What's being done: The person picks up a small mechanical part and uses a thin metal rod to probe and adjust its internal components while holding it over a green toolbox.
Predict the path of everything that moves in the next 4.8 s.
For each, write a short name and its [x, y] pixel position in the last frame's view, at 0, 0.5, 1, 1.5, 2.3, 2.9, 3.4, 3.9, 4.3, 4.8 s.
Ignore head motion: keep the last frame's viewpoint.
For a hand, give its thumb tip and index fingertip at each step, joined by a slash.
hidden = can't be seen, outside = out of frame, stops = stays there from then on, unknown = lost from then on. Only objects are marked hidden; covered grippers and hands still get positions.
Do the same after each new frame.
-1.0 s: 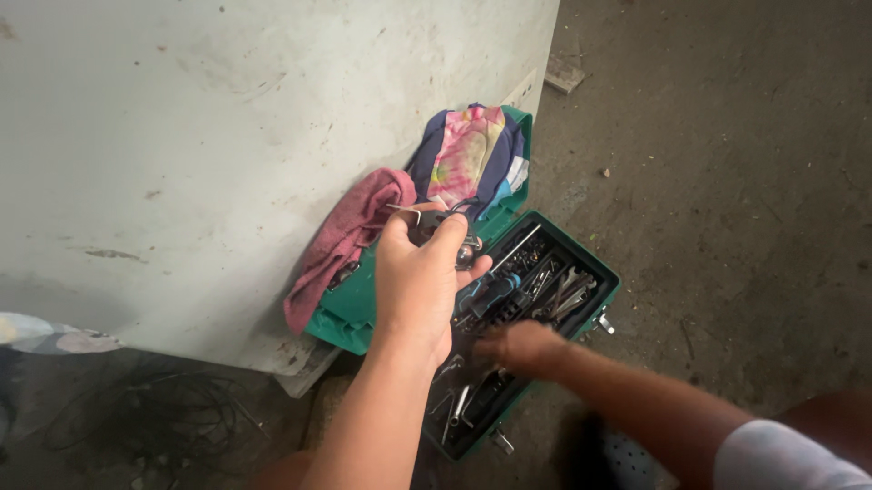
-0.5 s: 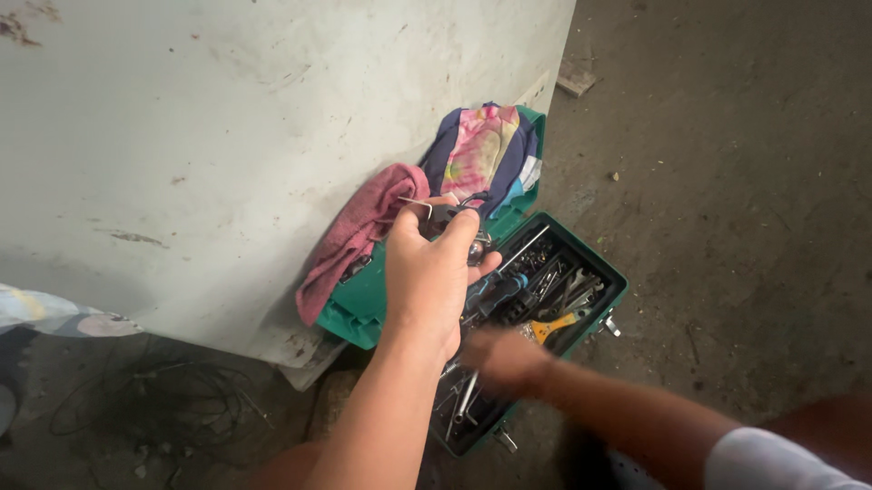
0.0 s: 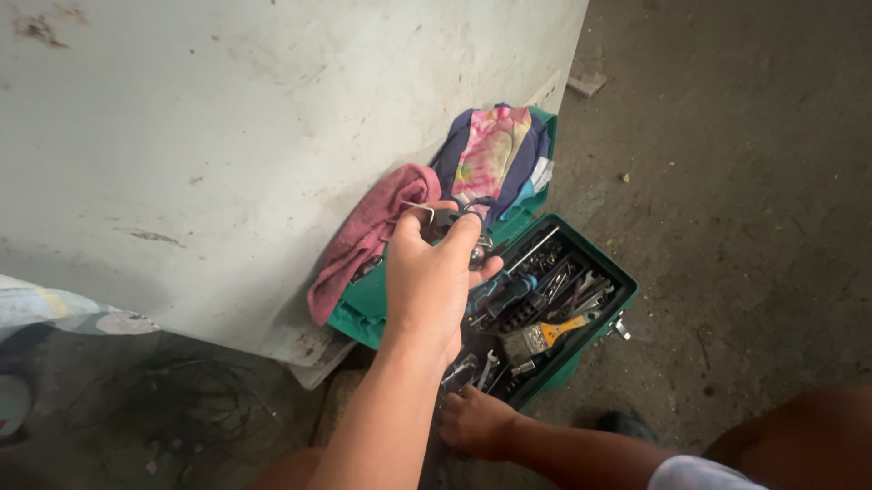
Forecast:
small black and metal mechanical part: [461, 235] [460, 225] [476, 231] [511, 243] [531, 244] [552, 260] [556, 269] [556, 279] [556, 278] [552, 267]
thin metal rod (hex key): hidden hidden [522, 259] [597, 234] [678, 276] [592, 250] [584, 253] [603, 278] [619, 298] [638, 322]
left hand: [476, 218]/[460, 208] [472, 205]/[460, 201] [473, 200]/[478, 199] [521, 226]/[521, 214] [543, 227]/[545, 217] [563, 241]/[568, 234] [564, 250]/[570, 244] [569, 266]/[576, 261] [565, 262]/[571, 261] [571, 262]/[564, 248]
right hand: [459, 440]/[459, 431] [458, 357]/[459, 357] [546, 239]/[536, 239] [611, 233]/[589, 212] [626, 229]/[621, 216] [598, 255]/[594, 239] [619, 266]/[599, 254] [614, 286]/[603, 275] [603, 289]/[609, 279] [583, 280]/[601, 284]

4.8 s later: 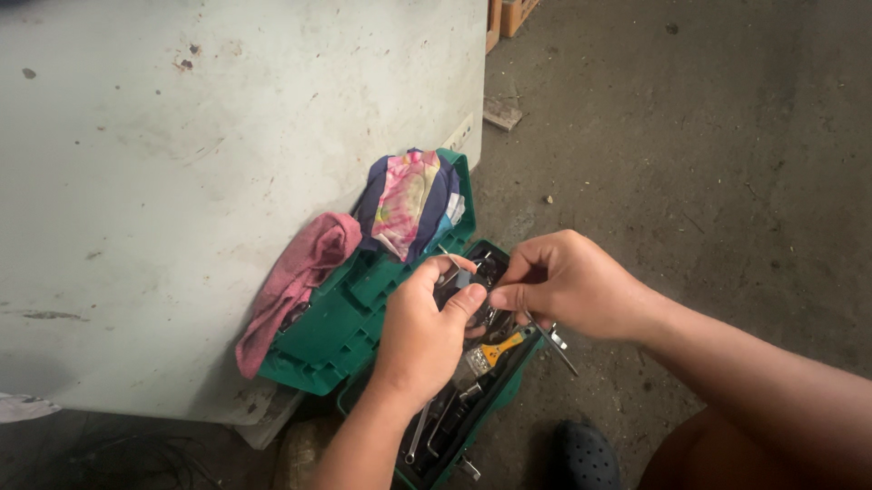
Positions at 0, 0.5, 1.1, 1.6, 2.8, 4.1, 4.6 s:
small black and metal mechanical part: [467, 294] [474, 296] [475, 301] [472, 302] [470, 273] [428, 273] [429, 268]
thin metal rod (hex key): [544, 335] [508, 278] [498, 282] hidden [508, 276] [558, 333] [576, 286]
left hand: [481, 288]/[476, 276] [478, 281]/[483, 274] [492, 292]/[492, 279] [487, 290]/[485, 278] [442, 257]/[461, 251] [453, 272]/[427, 254] [450, 257]/[427, 245]
right hand: [494, 302]/[511, 304] [514, 284]/[512, 271] [508, 312]/[512, 297] [503, 305]/[509, 292] [473, 325]/[475, 266] [515, 292]/[512, 293] [522, 278]/[518, 278]

